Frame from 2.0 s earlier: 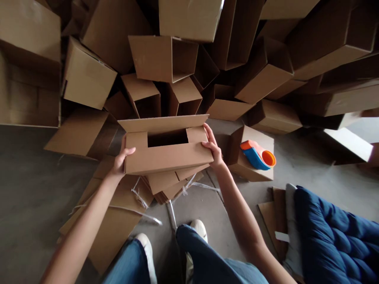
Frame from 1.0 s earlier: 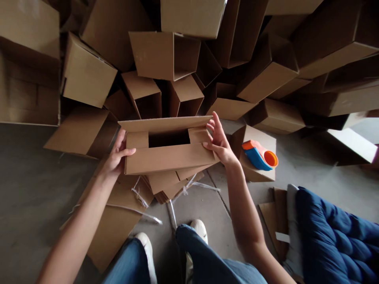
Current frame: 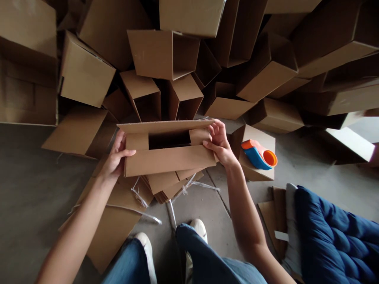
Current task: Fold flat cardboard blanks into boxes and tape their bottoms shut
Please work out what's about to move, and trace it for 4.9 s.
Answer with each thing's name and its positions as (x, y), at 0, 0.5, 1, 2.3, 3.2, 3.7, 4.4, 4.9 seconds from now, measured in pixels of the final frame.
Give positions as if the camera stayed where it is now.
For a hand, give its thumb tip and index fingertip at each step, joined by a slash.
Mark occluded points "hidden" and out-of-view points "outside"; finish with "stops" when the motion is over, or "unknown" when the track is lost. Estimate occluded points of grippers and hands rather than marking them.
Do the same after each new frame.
left hand: (136, 149)/(129, 128) (136, 151)/(130, 132) (135, 154)/(129, 135) (133, 154)/(127, 142) (130, 149)/(128, 141) (134, 148)/(130, 150) (138, 151)/(133, 151) (137, 149)/(133, 152)
right hand: (203, 143)/(211, 120) (203, 144)/(212, 125) (203, 143)/(212, 129) (206, 140)/(203, 128) (204, 140)/(200, 130) (205, 139)/(197, 139) (195, 146)/(195, 147) (199, 140)/(196, 145)

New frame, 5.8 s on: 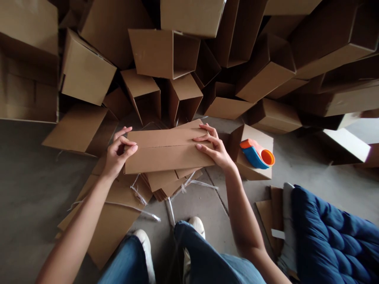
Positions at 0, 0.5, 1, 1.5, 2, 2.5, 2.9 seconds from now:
left hand: (137, 145)/(133, 147) (136, 146)/(134, 147) (136, 145)/(134, 147) (137, 145)/(128, 125) (138, 145)/(135, 129) stops
right hand: (196, 146)/(194, 140) (196, 145)/(194, 140) (197, 140)/(193, 138) (198, 138)/(215, 121) (196, 141)/(204, 121) (195, 141)/(197, 125) (196, 141)/(196, 126)

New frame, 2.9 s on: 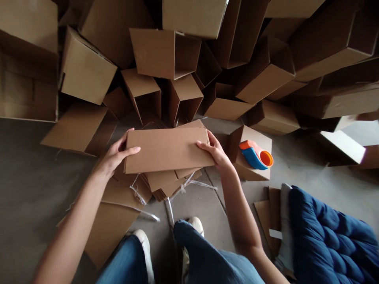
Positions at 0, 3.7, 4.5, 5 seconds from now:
blue and orange tape dispenser: (256, 155) (127, 142) (126, 146) (126, 148)
right hand: (196, 142)/(196, 127) (133, 122)/(153, 130) (134, 122)/(154, 133) (134, 123)/(153, 134)

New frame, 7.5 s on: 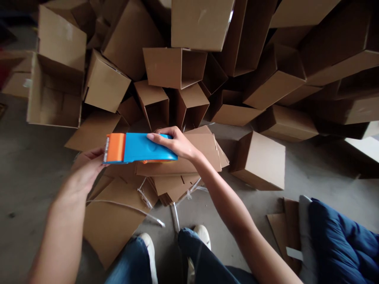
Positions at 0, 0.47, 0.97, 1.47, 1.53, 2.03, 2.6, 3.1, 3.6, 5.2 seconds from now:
blue and orange tape dispenser: (142, 148) (158, 143) (171, 141) (174, 142) (175, 141) (176, 142) (174, 142) (173, 142) (174, 142) (179, 143)
left hand: (115, 158)/(111, 151) (114, 151)/(107, 149) (100, 153)/(93, 150) (125, 153)/(120, 153) (127, 153)/(122, 154) (130, 156)/(125, 158) (131, 155)/(129, 158) (139, 158)/(139, 159) unknown
right hand: (144, 135)/(166, 144) (156, 130)/(180, 139) (173, 129)/(195, 138) (177, 130)/(196, 139) (178, 130)/(196, 139) (181, 131)/(197, 140) (179, 131)/(197, 140) (179, 131)/(196, 139) (179, 130)/(197, 139) (176, 131)/(199, 138)

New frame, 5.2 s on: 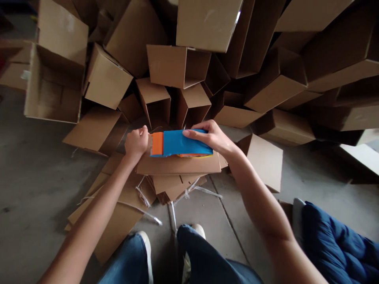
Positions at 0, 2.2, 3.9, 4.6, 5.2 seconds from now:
blue and orange tape dispenser: (181, 144) (241, 151) (266, 166) (268, 169) (268, 169)
left hand: (147, 126)/(149, 137) (152, 128)/(152, 134) (153, 130)/(152, 139) (145, 137)/(145, 138) (145, 129)/(149, 135)
right hand: (179, 131)/(201, 140) (233, 148)/(247, 151) (261, 169)/(264, 171) (138, 127)/(127, 113) (180, 119)/(178, 108)

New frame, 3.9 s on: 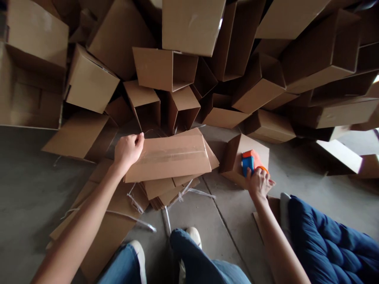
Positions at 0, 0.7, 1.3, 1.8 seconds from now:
left hand: (141, 135)/(141, 144) (134, 142)/(134, 143) (133, 134)/(138, 140) (137, 133)/(138, 141)
right hand: (249, 169)/(252, 170) (126, 133)/(113, 119) (169, 124)/(166, 112) (183, 128)/(185, 138)

